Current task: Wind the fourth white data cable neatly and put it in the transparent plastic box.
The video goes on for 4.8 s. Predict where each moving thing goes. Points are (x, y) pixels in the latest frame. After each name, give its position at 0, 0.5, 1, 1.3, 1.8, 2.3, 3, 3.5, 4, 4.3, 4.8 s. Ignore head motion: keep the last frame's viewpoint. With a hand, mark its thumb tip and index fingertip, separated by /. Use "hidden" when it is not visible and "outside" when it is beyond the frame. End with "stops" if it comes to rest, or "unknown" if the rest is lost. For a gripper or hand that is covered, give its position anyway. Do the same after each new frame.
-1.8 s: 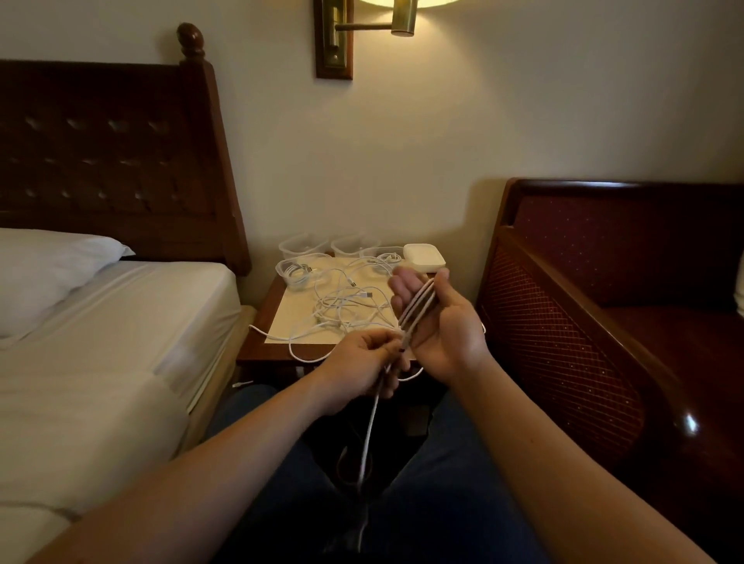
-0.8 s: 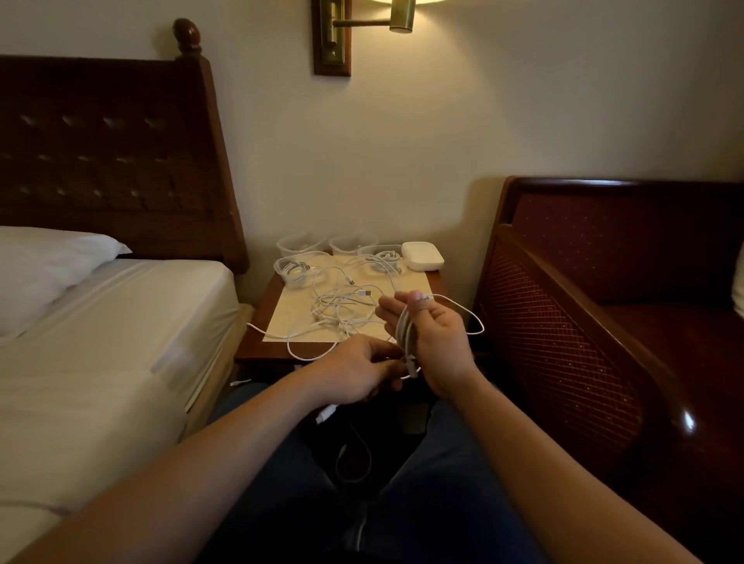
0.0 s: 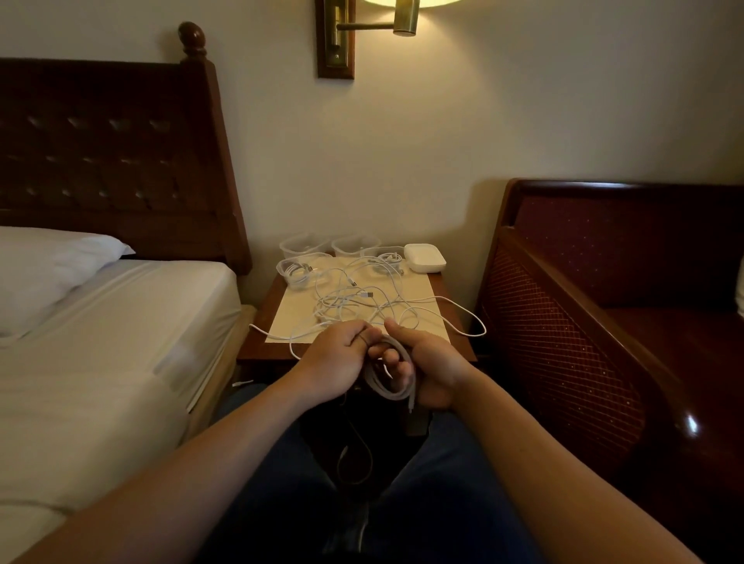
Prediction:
white data cable: (389, 367) (370, 355) (377, 351) (385, 346) (378, 339) (373, 330) (371, 345) (386, 338) (372, 349) (372, 351) (369, 354)
left hand: (377, 326)/(379, 349) (360, 325)/(353, 331) (364, 315)/(372, 330) (379, 320)/(380, 341) (360, 302)/(367, 319) (363, 299)/(368, 304) (356, 306)/(366, 320) (386, 331)/(396, 333) (359, 344)/(381, 338) (359, 329)/(366, 325) (360, 332)/(366, 323)
right hand: (381, 322)/(368, 354) (390, 349)/(379, 349) (376, 344)/(377, 338) (394, 343)/(393, 342) (399, 304)/(372, 322) (385, 322)/(383, 332) (382, 331)/(371, 342) (396, 323)/(384, 337) (385, 336)/(388, 337) (388, 339)/(380, 326) (382, 337)/(375, 324)

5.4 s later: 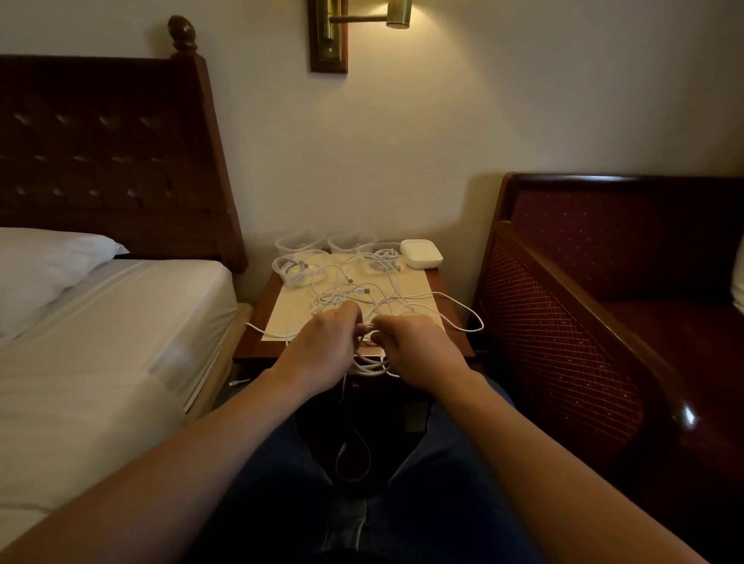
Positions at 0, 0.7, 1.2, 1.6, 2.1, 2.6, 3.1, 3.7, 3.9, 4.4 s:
white data cable: (369, 352) (373, 351) (364, 361) (357, 356) (352, 339) (346, 326) (324, 303) (316, 262) (310, 255) (305, 265)
left hand: (356, 323)/(360, 319) (356, 328)/(369, 333) (342, 330)/(360, 342) (333, 317)/(340, 331) (344, 306)/(352, 313) (332, 301)/(337, 310) (307, 287)/(315, 289) (284, 285)/(278, 282) (295, 289)/(278, 280) (301, 289)/(280, 280)
right hand: (375, 331)/(371, 331) (387, 333)/(372, 322) (379, 345)/(370, 332) (362, 338)/(361, 348) (366, 326)/(352, 331) (358, 310)/(356, 315) (335, 287)/(332, 290) (325, 250)/(324, 251) (317, 243)/(316, 244) (305, 252)/(308, 254)

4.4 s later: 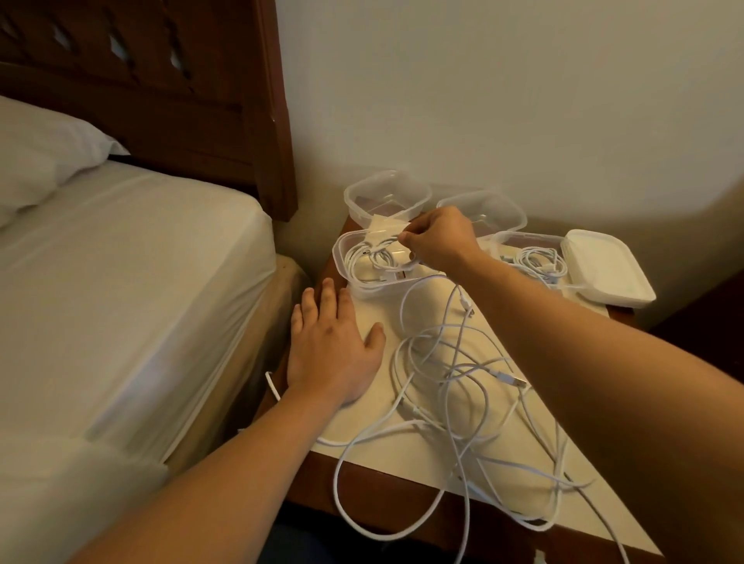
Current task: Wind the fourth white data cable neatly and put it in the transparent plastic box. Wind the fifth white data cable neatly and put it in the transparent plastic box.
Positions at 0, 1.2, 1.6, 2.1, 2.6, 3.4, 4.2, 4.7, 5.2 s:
white data cable: (392, 255) (368, 268) (367, 267) (369, 267) (383, 272) stops
white data cable: (629, 386) (629, 386) (629, 386) (629, 386) (629, 386) (577, 378) (595, 350) (664, 311) outside
left hand: (379, 319)/(345, 282) (380, 320)/(347, 283) (380, 321)/(347, 284) (381, 322)/(346, 285) (377, 321)/(345, 290) (541, 450)/(552, 416) (493, 444)/(501, 403) (540, 433)/(547, 404) (597, 393)/(596, 338)
right hand: (398, 233)/(401, 236) (367, 261)/(383, 259) (371, 256)/(386, 258) (383, 240)/(392, 245) (492, 274)/(481, 260) (636, 427)/(615, 377) (704, 387)/(671, 380) outside outside

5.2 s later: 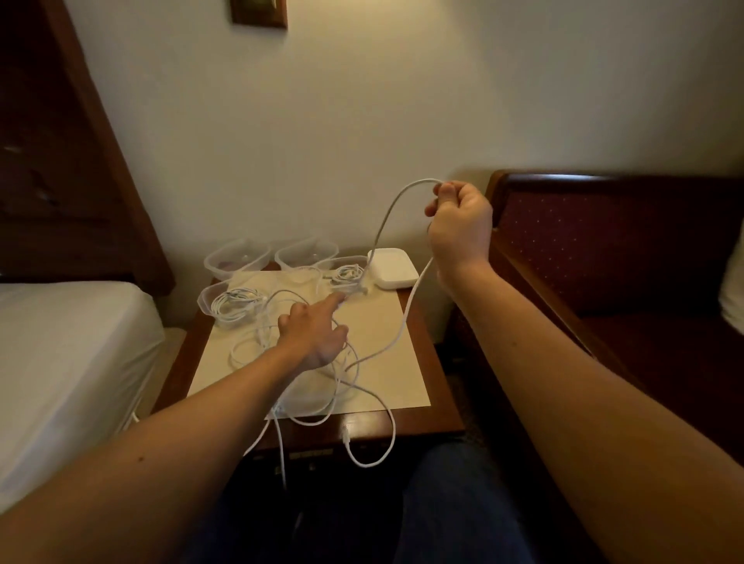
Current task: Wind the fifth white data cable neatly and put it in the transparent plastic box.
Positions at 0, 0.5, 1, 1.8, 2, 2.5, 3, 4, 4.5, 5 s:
white data cable: (416, 233) (418, 258) (365, 258) (466, 245) (449, 236) (364, 287) (359, 293) (368, 318) (339, 347) (313, 468)
left hand: (345, 325)/(345, 299) (383, 378)/(383, 367) (358, 237)/(369, 246) (307, 394)/(309, 370) (335, 367)/(310, 336) (257, 240)/(277, 247) (289, 279)/(312, 257) (255, 375)/(279, 366) (307, 387)/(324, 403) (308, 416)/(321, 421)
right hand: (450, 185)/(431, 191) (471, 186)/(456, 187) (356, 334)/(355, 289) (474, 231)/(455, 231) (452, 210)/(433, 212) (400, 266)/(385, 269) (344, 285)/(330, 300) (353, 303)/(340, 309) (335, 345)/(328, 359) (332, 452)/(327, 441)

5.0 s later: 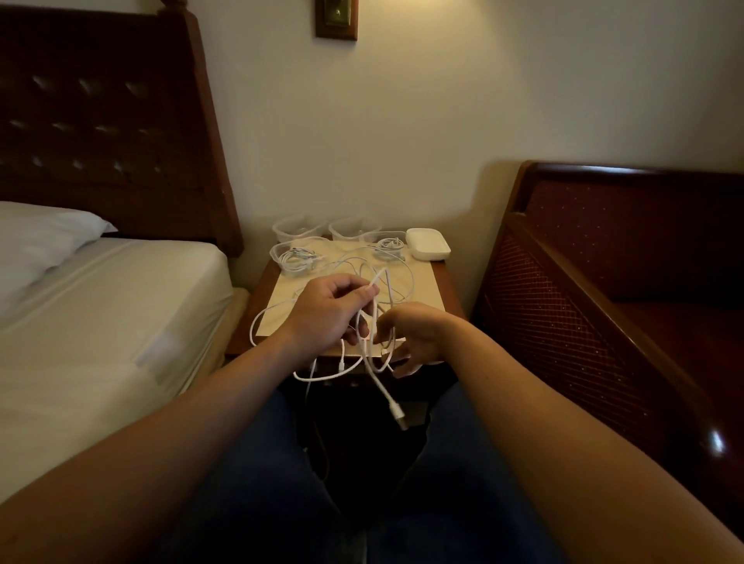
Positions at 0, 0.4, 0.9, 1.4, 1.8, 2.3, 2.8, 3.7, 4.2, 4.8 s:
white data cable: (370, 331) (364, 376) (362, 368) (359, 387) (406, 367) (389, 355) (413, 353) (392, 362) (417, 354) (387, 357)
left hand: (371, 289)/(379, 296) (362, 285)/(363, 267) (351, 308)/(374, 299) (375, 312)/(383, 305) (402, 352)/(411, 362) (403, 343)/(399, 339) (401, 325)/(417, 327) (392, 310)/(400, 318) (416, 361)/(421, 365) (386, 308)/(391, 316)
right hand: (380, 338)/(376, 335) (403, 267)/(386, 295) (365, 335)/(357, 356) (366, 314)/(359, 337) (419, 310)/(395, 281) (399, 320)/(396, 352) (409, 290)/(383, 304) (408, 298)/(396, 332) (423, 301)/(409, 313) (405, 297)/(393, 330)

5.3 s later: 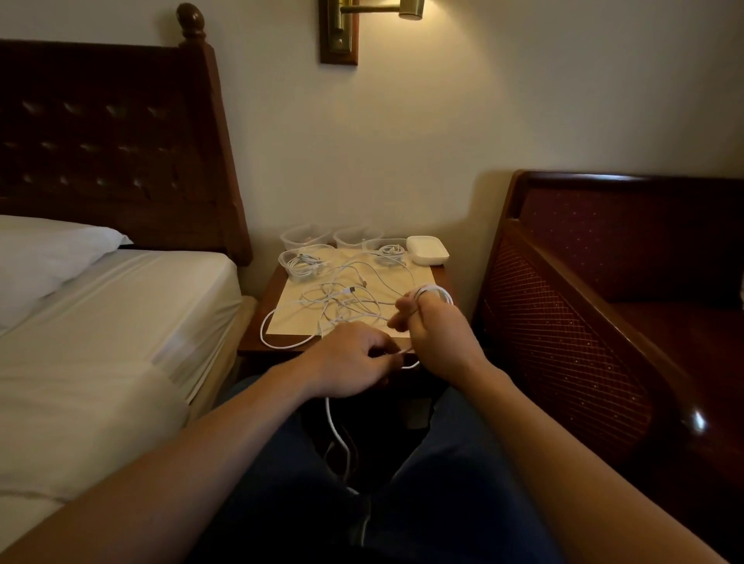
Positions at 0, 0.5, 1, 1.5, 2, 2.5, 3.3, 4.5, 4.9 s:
white data cable: (422, 314) (384, 348) (434, 299) (386, 336) (436, 295) (389, 369) (382, 358) (355, 362) (355, 359)
left hand: (404, 354)/(404, 364) (384, 306)/(389, 310) (406, 349)/(412, 357) (382, 297)/(391, 305) (406, 350)/(405, 372) (370, 328)/(377, 328) (364, 321)/(371, 339) (367, 321)/(363, 330) (367, 315)/(366, 324)
right hand: (409, 297)/(400, 311) (396, 300)/(389, 327) (424, 278)/(407, 286) (402, 291)/(385, 311) (428, 281)/(409, 288) (384, 316)/(375, 365) (374, 316)/(354, 346) (369, 332)/(360, 352) (366, 330)/(358, 347)

